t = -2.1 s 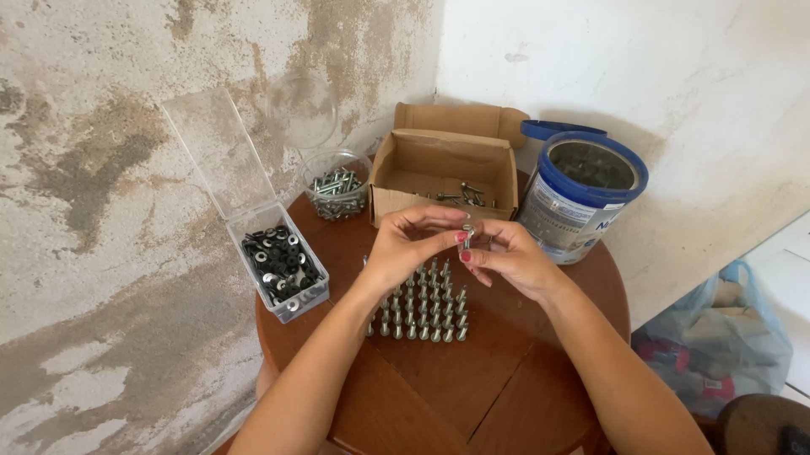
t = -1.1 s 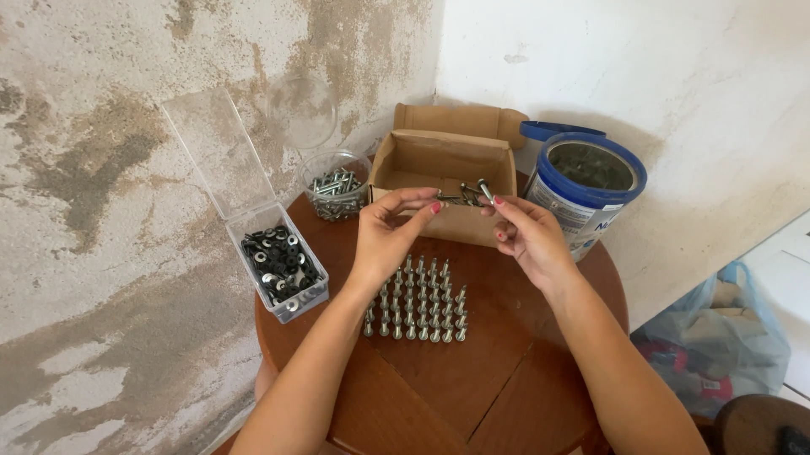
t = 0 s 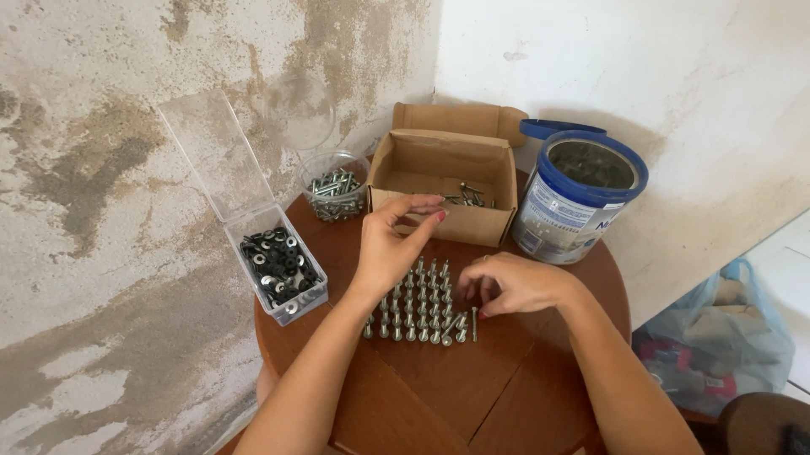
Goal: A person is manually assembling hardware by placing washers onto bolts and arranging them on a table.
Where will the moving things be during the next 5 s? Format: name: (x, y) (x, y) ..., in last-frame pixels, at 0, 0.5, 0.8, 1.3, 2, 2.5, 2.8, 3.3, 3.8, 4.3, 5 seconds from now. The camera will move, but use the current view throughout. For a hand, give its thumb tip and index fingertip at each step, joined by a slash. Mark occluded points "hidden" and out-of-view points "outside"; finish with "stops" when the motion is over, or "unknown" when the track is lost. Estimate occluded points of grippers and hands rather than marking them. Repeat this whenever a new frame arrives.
silver hex-head bolt: (475, 324) (454, 385) (459, 428) (414, 403) (411, 339) (409, 292) (411, 283) (454, 234) (474, 220) (471, 219) (452, 228)
black rubber and metal washer: hidden hidden hidden hidden hidden hidden (263, 245) (438, 211) (311, 216) (365, 215) (429, 225)
left hand: (443, 217)/(442, 202) (451, 229)/(454, 214) (481, 430)/(480, 390) (444, 417)/(436, 404) (438, 339)/(440, 332) (271, 250)/(264, 244) (270, 252)/(267, 243) (449, 226)/(441, 194) (320, 225)/(312, 209) (382, 227)/(369, 203) (440, 236)/(431, 217)
right hand: (480, 316)/(461, 300) (480, 319)/(475, 308) (480, 304)/(480, 298) (457, 253)/(460, 244) (434, 329)/(425, 321) (422, 297)/(423, 280) (431, 285)/(432, 272) (473, 238)/(472, 218) (488, 223)/(490, 207) (477, 237)/(484, 215) (474, 234)/(472, 218)

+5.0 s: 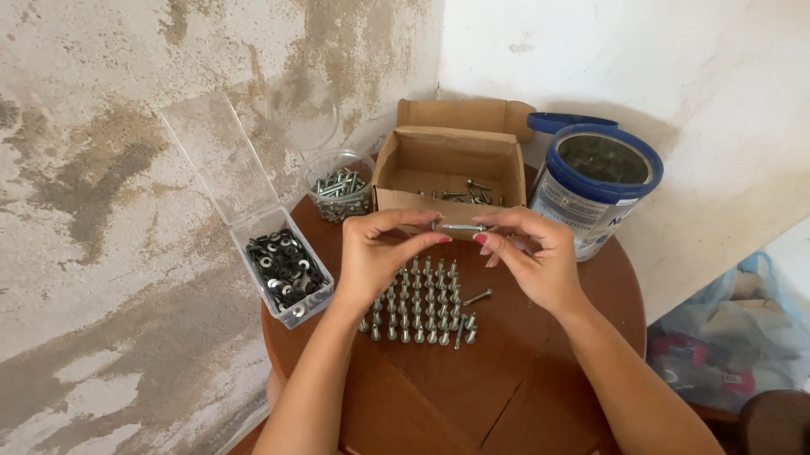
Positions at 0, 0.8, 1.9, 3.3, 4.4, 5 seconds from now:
black rubber and metal washer: (435, 226) (444, 227) (447, 234) (446, 233) (457, 235) (453, 232)
left hand: (447, 237)/(438, 217) (456, 238)/(448, 221) (459, 241)/(453, 227) (461, 242)/(454, 223) (469, 244)/(466, 224) (463, 240)/(460, 221)
right hand: (481, 234)/(479, 218) (480, 236)/(476, 224) (479, 235)/(476, 230) (471, 239)/(468, 221) (485, 219)/(482, 252) (480, 234)/(475, 224)

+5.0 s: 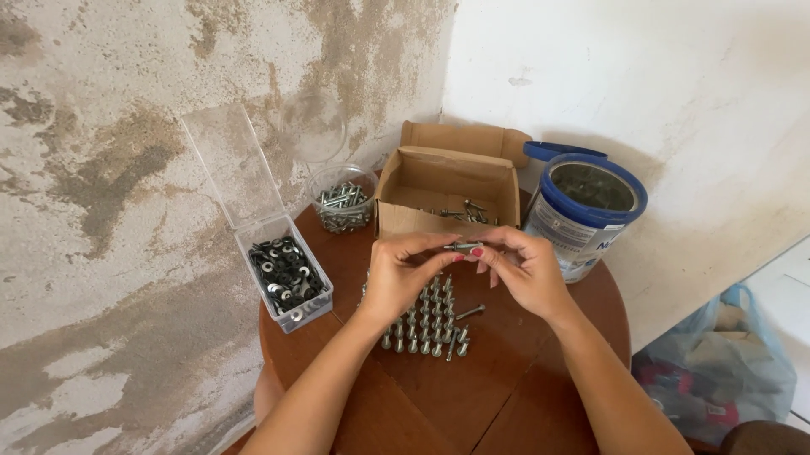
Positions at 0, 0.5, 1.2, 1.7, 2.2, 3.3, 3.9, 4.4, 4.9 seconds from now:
right hand: (478, 250)/(474, 241) (481, 242)/(470, 242) (482, 240)/(477, 263) (472, 253)/(470, 234) (478, 247)/(471, 248) (478, 245)/(470, 249) (471, 244)/(466, 248) (476, 240)/(470, 261) (469, 245)/(463, 252)

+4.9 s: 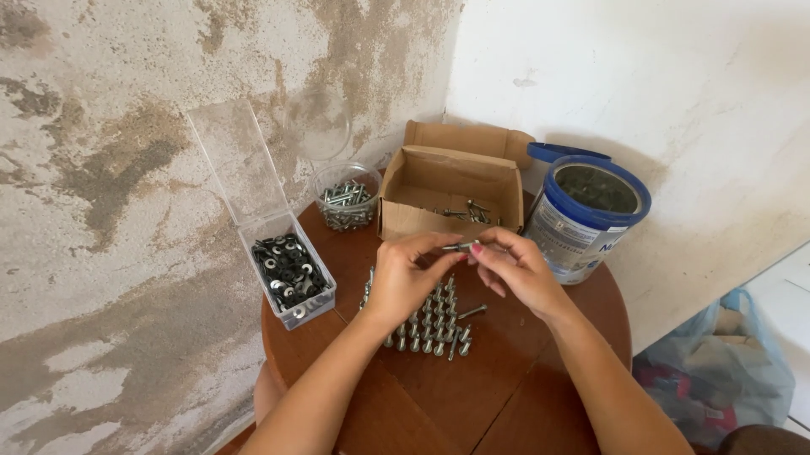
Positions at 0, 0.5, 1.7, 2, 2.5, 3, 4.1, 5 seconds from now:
right hand: (474, 245)/(468, 252) (475, 251)/(472, 244) (476, 244)/(465, 252) (481, 236)/(480, 276) (475, 252)/(471, 242) (480, 241)/(470, 268) (483, 238)/(482, 280) (480, 241)/(477, 278)

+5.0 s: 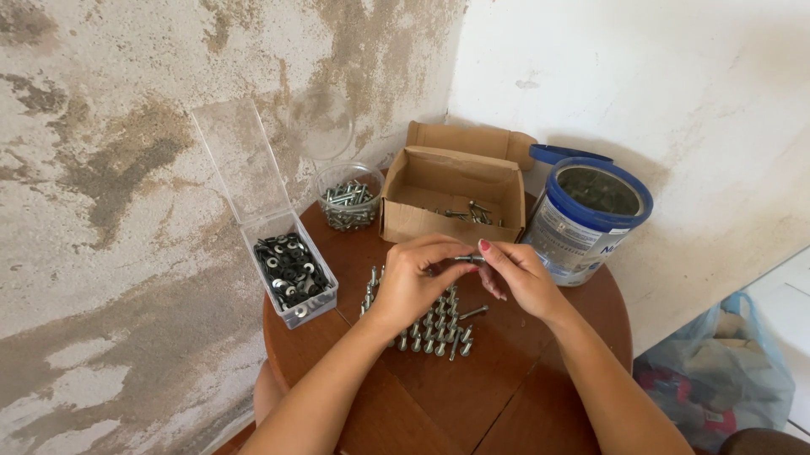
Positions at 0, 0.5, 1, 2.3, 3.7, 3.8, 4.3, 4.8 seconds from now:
left hand: (475, 267)/(477, 251) (472, 260)/(471, 244) (475, 266)/(479, 249) (471, 261)/(472, 246) (481, 275)/(477, 251) (478, 269)/(472, 244) (469, 246)/(459, 206) (470, 256)/(464, 217)
right hand: (482, 241)/(479, 278) (478, 252)/(470, 253) (483, 242)/(479, 280) (480, 252)/(470, 251) (484, 245)/(485, 275) (490, 242)/(486, 271) (469, 270)/(455, 274) (474, 264)/(460, 254)

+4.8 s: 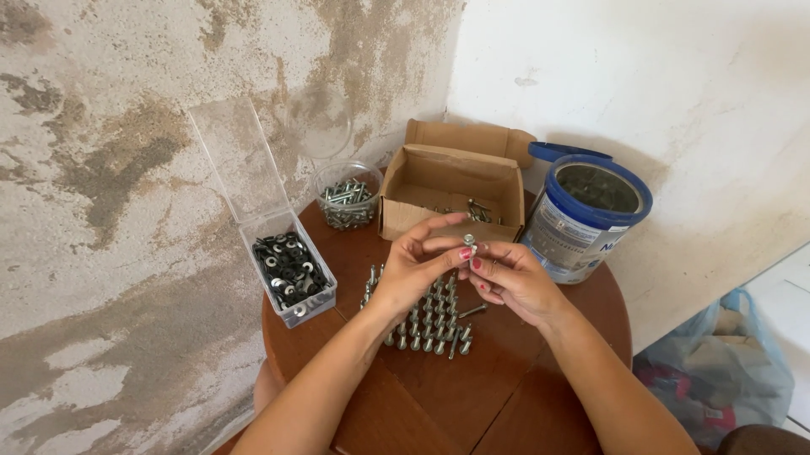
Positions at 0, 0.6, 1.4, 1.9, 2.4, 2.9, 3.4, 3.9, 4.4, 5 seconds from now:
left hand: (469, 254)/(462, 215) (472, 250)/(470, 224) (472, 252)/(470, 228) (479, 257)/(479, 235) (473, 252)/(470, 232) (476, 251)/(475, 232) (469, 250)/(469, 233) stops
right hand: (473, 262)/(460, 252) (470, 254)/(452, 257) (471, 258)/(457, 260) (460, 271)/(465, 264) (471, 258)/(453, 263) (460, 272)/(460, 258) (468, 261)/(456, 261) (472, 253)/(456, 258) (463, 270)/(460, 262) (461, 270)/(456, 263)

